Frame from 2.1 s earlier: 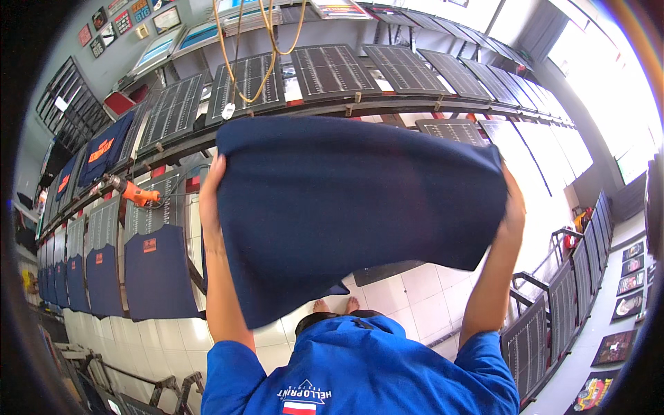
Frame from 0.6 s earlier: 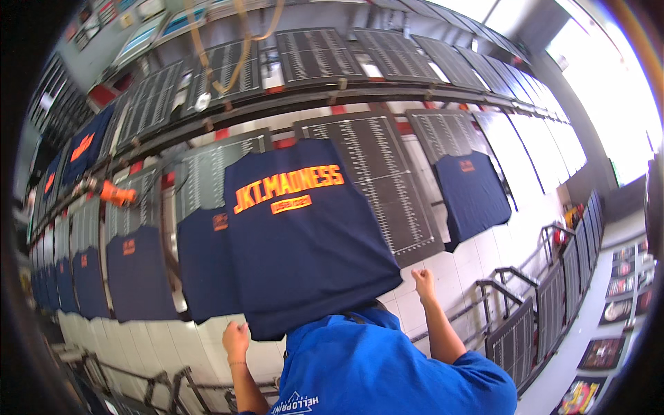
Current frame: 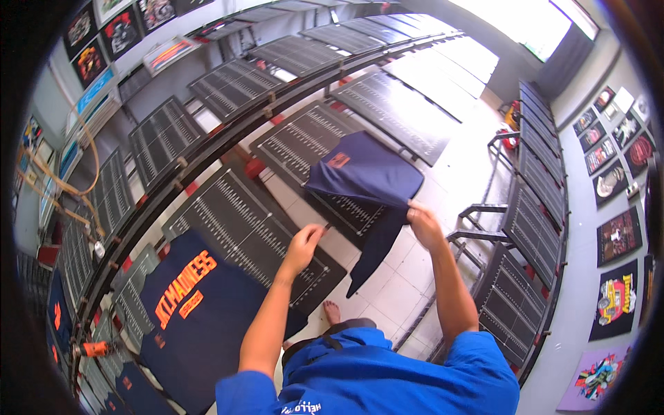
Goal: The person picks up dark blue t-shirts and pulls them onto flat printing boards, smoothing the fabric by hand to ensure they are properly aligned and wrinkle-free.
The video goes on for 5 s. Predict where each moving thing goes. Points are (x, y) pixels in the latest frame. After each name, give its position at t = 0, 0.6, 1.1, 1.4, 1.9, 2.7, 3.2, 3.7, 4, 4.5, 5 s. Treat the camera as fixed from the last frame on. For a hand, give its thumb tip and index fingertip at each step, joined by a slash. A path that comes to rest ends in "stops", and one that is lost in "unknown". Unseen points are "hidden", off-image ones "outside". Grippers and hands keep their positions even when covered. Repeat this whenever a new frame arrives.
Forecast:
navy printed sleeveless shirt: (207, 322) (207, 322) (207, 322) (207, 322) hidden hidden hidden (237, 287) (231, 181) hidden hidden
navy printed sleeveless shirt: (368, 187) (390, 277) (202, 346) (137, 295) (204, 332) (211, 321) (210, 323) (233, 274) (226, 170) (303, 233) (306, 221)
left hand: (320, 231)/(324, 231) (309, 273)/(320, 268) (106, 375)/(107, 360) (67, 345)/(68, 343) (181, 391)/(174, 389) (217, 395)/(212, 399) (205, 397)/(206, 393) (113, 315)/(116, 305) (107, 224)/(114, 212) (271, 302)/(267, 295) (286, 369)/(291, 370)
right hand: (407, 215)/(401, 205) (474, 267)/(466, 255) (263, 225)/(253, 215) (151, 186)/(148, 193) (274, 294)/(273, 293) (299, 304)/(308, 302) (292, 310)/(293, 307) (329, 129)/(318, 129) (348, 51)/(335, 56) (379, 192)/(378, 189) (386, 216)/(391, 212)

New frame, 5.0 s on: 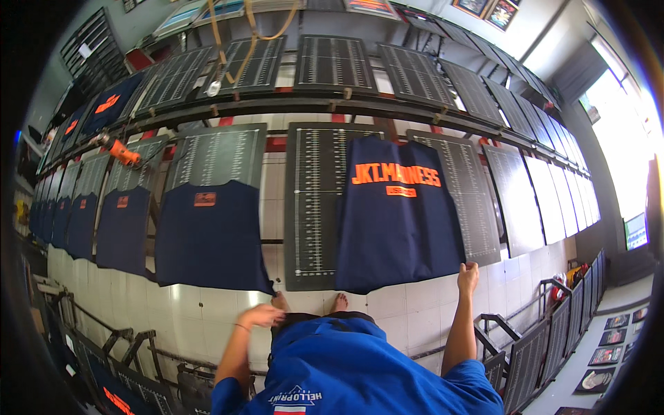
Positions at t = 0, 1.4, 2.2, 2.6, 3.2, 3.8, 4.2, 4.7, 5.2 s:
navy printed sleeveless shirt: hidden hidden hidden hidden hidden hidden (422, 168) (230, 257) hidden
navy printed sleeveless shirt: (399, 218) (375, 164) (375, 164) hidden hidden hidden hidden hidden hidden
navy printed sleeveless shirt: (210, 237) (359, 269) (451, 117) (419, 214) (403, 216) (402, 214) (421, 166) (219, 256) (163, 151)
left hand: (283, 314)/(283, 317) (247, 264)/(264, 245) (371, 58)/(373, 56) (352, 232)/(343, 217) (336, 282)/(331, 284) (348, 270)/(346, 268) (318, 208)/(320, 208) (86, 220)/(99, 211) (52, 163)/(62, 136)
right hand: (462, 264)/(466, 264) (544, 240)/(522, 220) (554, 141)/(546, 137) (485, 236)/(481, 233) (464, 260)/(463, 262) (461, 255)/(457, 258) (516, 219)/(505, 214) (483, 184)/(450, 176) (408, 88)/(390, 85)

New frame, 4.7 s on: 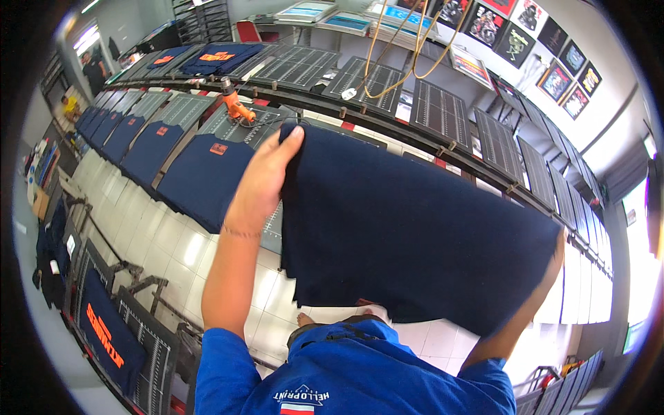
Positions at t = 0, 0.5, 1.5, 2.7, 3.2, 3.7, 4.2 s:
navy printed sleeveless shirt: (405, 223) (389, 127) (361, 231) (199, 109) (199, 109) (199, 109) hidden
navy printed sleeveless shirt: (204, 178) (204, 178) (204, 178) (236, 181) (315, 162) (396, 109) (354, 222)
left hand: (300, 131)/(315, 134) (267, 57)/(278, 45) (227, 256)/(220, 253) (219, 206)/(233, 224) (216, 103)/(236, 92) (292, 45)/(306, 43) (277, 221)/(278, 219)
right hand: (558, 228)/(545, 220) (538, 169)/(528, 163) (398, 307)/(403, 310) (173, 139)/(173, 136) (453, 135)/(459, 122) (524, 144)/(512, 139) (419, 286)/(415, 287)

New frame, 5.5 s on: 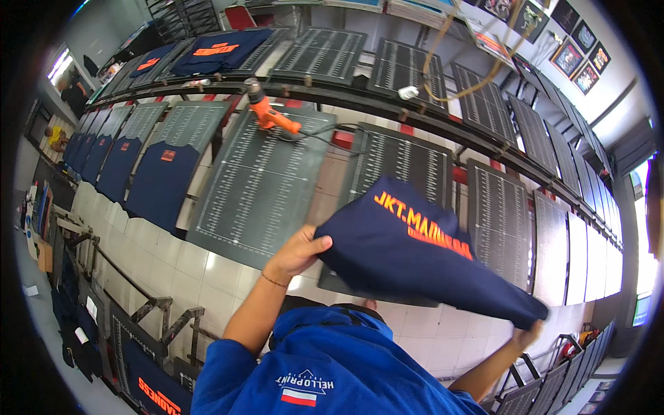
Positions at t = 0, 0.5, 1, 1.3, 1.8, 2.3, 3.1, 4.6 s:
navy printed sleeveless shirt: (415, 254) (291, 178) (285, 227) (305, 229) (299, 217) (299, 217) (299, 217) hidden
navy printed sleeveless shirt: (162, 185) (162, 185) (162, 185) (162, 185) (162, 185) (157, 188) (220, 243) (303, 236)
left hand: (329, 240)/(344, 238) (166, 97)/(178, 92) (192, 228)/(205, 222) (222, 266)/(228, 268) (160, 234)/(149, 233) (127, 217)/(131, 220) (167, 238)/(180, 249) (217, 257)/(219, 250)
right hand: (538, 324)/(538, 305) (474, 162)/(461, 155) (394, 308)/(393, 314) (368, 327)/(369, 322) (242, 268)/(245, 265) (128, 237)/(134, 232) (146, 254)/(150, 221) (371, 304)/(373, 299)

